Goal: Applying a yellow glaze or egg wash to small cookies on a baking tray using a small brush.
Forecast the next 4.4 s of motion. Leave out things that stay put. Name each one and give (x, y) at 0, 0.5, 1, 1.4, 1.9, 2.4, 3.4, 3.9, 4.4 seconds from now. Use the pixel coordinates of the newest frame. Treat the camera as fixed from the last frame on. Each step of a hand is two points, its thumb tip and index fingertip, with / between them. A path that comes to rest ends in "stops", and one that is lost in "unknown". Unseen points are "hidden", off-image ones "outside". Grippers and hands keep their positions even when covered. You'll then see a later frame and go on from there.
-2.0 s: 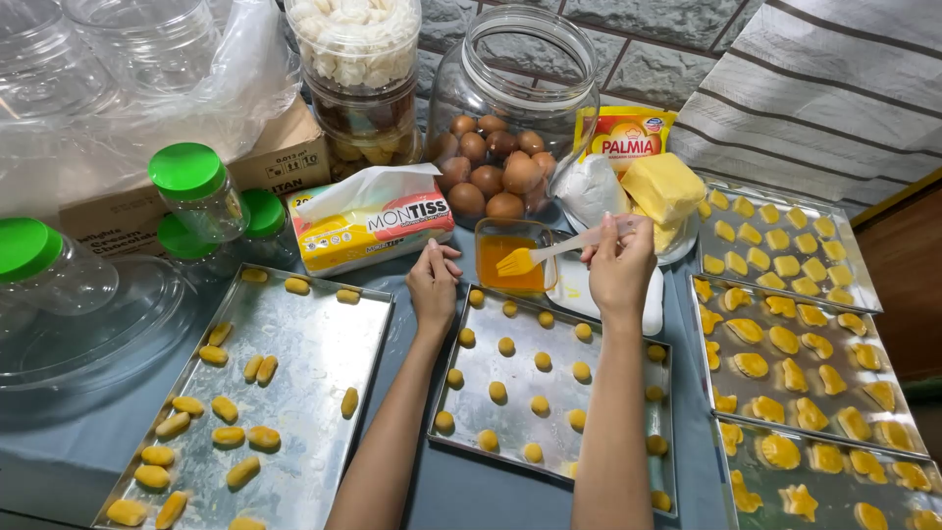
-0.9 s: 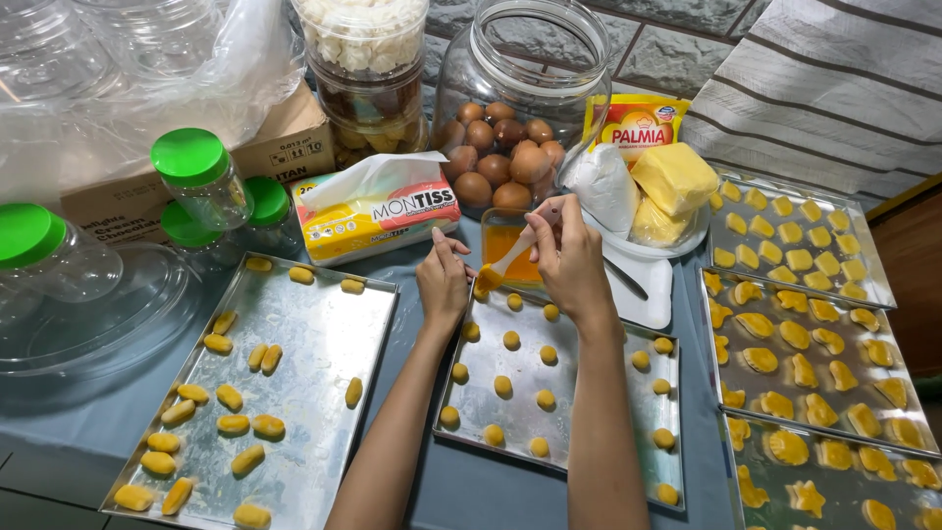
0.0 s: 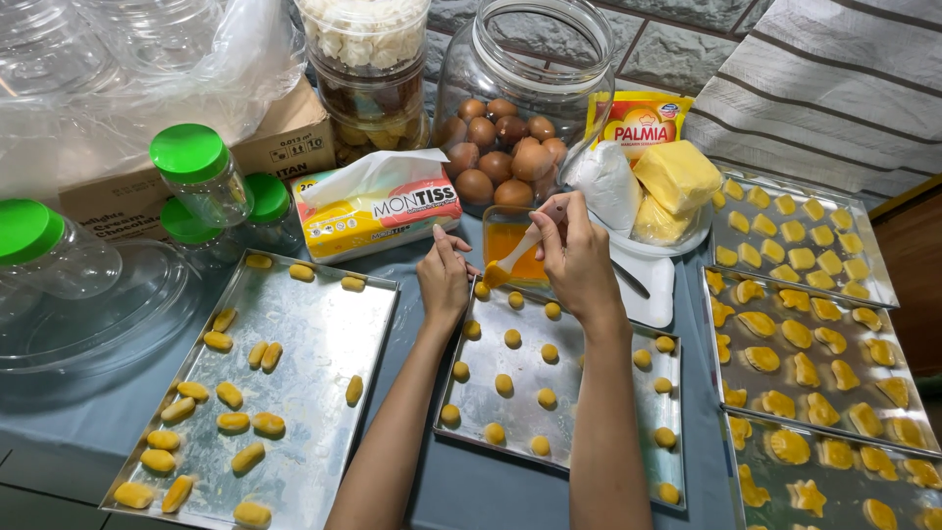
small pastry brush with yellow bristles: (525, 241) (518, 242) (505, 248) (504, 252) (507, 258) (513, 259) (517, 260) stops
right hand: (536, 212)/(537, 217) (519, 218)/(521, 220) (504, 226)/(505, 225) (500, 236)/(502, 234) (508, 254)/(507, 240) (524, 256)/(513, 234) (533, 255)/(514, 241) (542, 254)/(518, 247) (540, 263)/(529, 253)

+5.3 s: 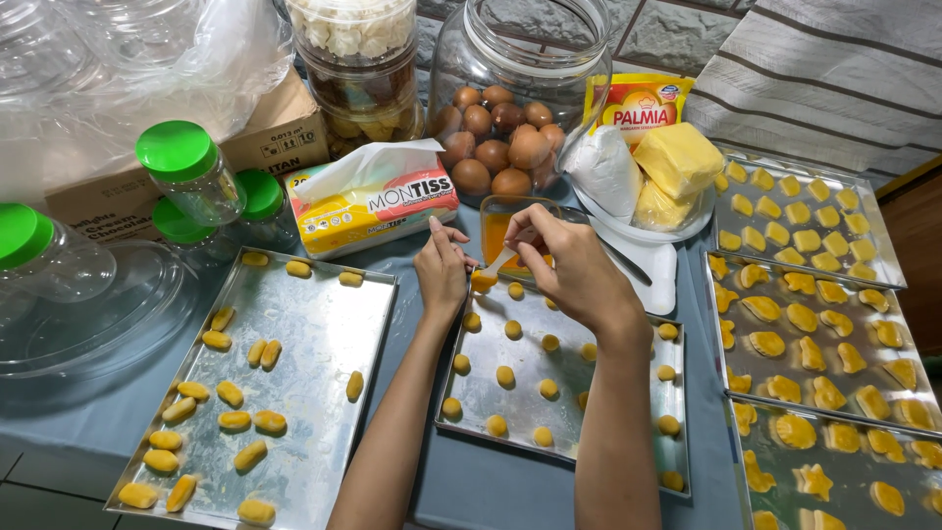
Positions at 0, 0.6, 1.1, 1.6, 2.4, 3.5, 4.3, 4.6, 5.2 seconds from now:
small pastry brush with yellow bristles: (506, 253) (523, 252) (506, 253) (525, 256) (516, 247) (511, 251) (511, 249) (520, 252) (571, 211)
right hand: (519, 246)/(508, 239) (541, 242)/(528, 238) (520, 244)/(508, 241) (543, 245)/(530, 240) (530, 238)/(517, 233) (527, 242)/(513, 235) (528, 238)/(514, 233) (541, 242)/(525, 237) (609, 198)/(610, 188)

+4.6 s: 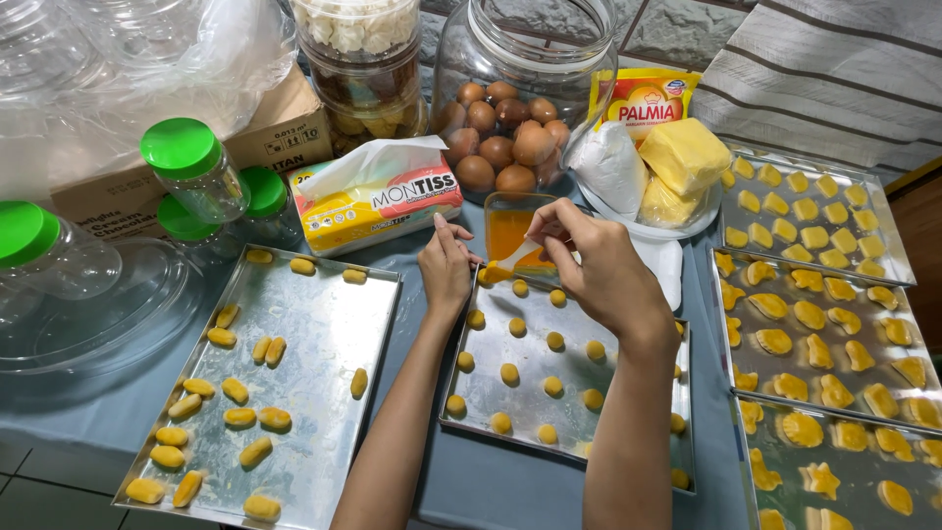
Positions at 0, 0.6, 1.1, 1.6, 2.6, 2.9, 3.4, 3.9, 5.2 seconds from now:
small pastry brush with yellow bristles: (524, 249) (575, 208) (588, 212) (561, 239) (560, 234) (570, 219) (579, 214) (552, 239) (550, 241)
right hand: (545, 239)/(529, 234) (615, 194)/(615, 184) (625, 186)/(620, 183) (562, 213)/(566, 207) (570, 205)/(568, 199) (581, 194)/(580, 192) (599, 189)/(598, 189) (561, 214)/(558, 210) (552, 217)/(547, 214)

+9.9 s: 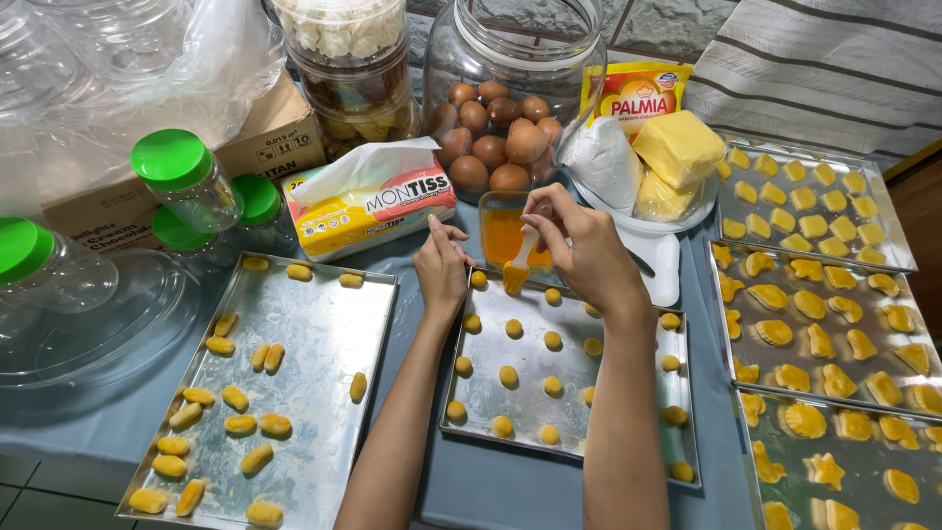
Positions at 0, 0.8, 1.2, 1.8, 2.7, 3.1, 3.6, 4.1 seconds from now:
small pastry brush with yellow bristles: (528, 241) (542, 245) (541, 243) (547, 237) (572, 209) (588, 219) (619, 238) (607, 239)
right hand: (530, 218)/(522, 214) (542, 220)/(535, 216) (544, 216)/(536, 209) (554, 211)/(550, 207) (588, 183)/(588, 184) (601, 188)/(600, 192) (637, 200)/(632, 204) (621, 205)/(617, 209)

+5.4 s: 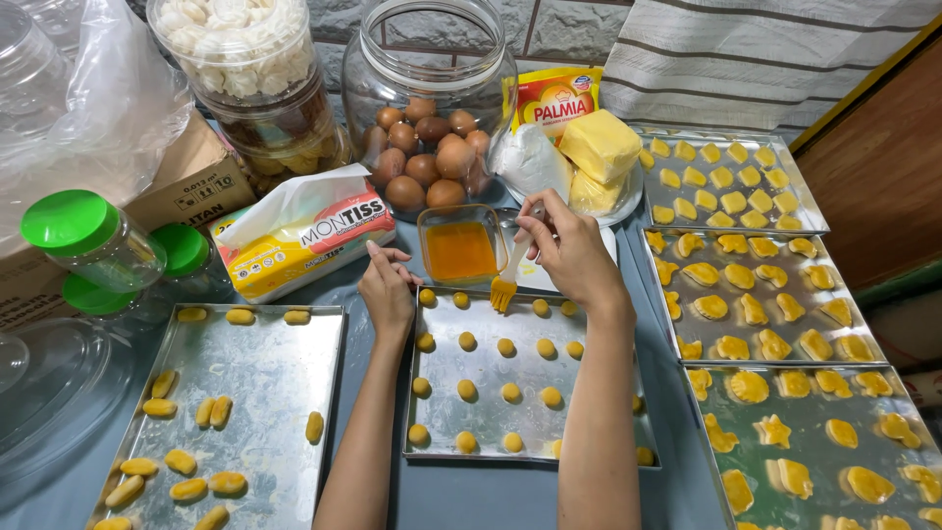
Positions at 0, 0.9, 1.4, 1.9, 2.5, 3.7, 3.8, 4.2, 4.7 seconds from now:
small pastry brush with yellow bristles: (518, 252) (533, 252) (533, 253) (526, 250) (541, 247) (538, 218) (528, 222) (526, 219) (558, 229)
right hand: (520, 215)/(519, 216) (537, 214)/(534, 216) (539, 211)/(536, 215) (535, 212)/(531, 214) (550, 209)/(544, 215) (568, 185)/(561, 190) (551, 191)/(546, 198) (547, 191)/(541, 198) (589, 189)/(580, 195)

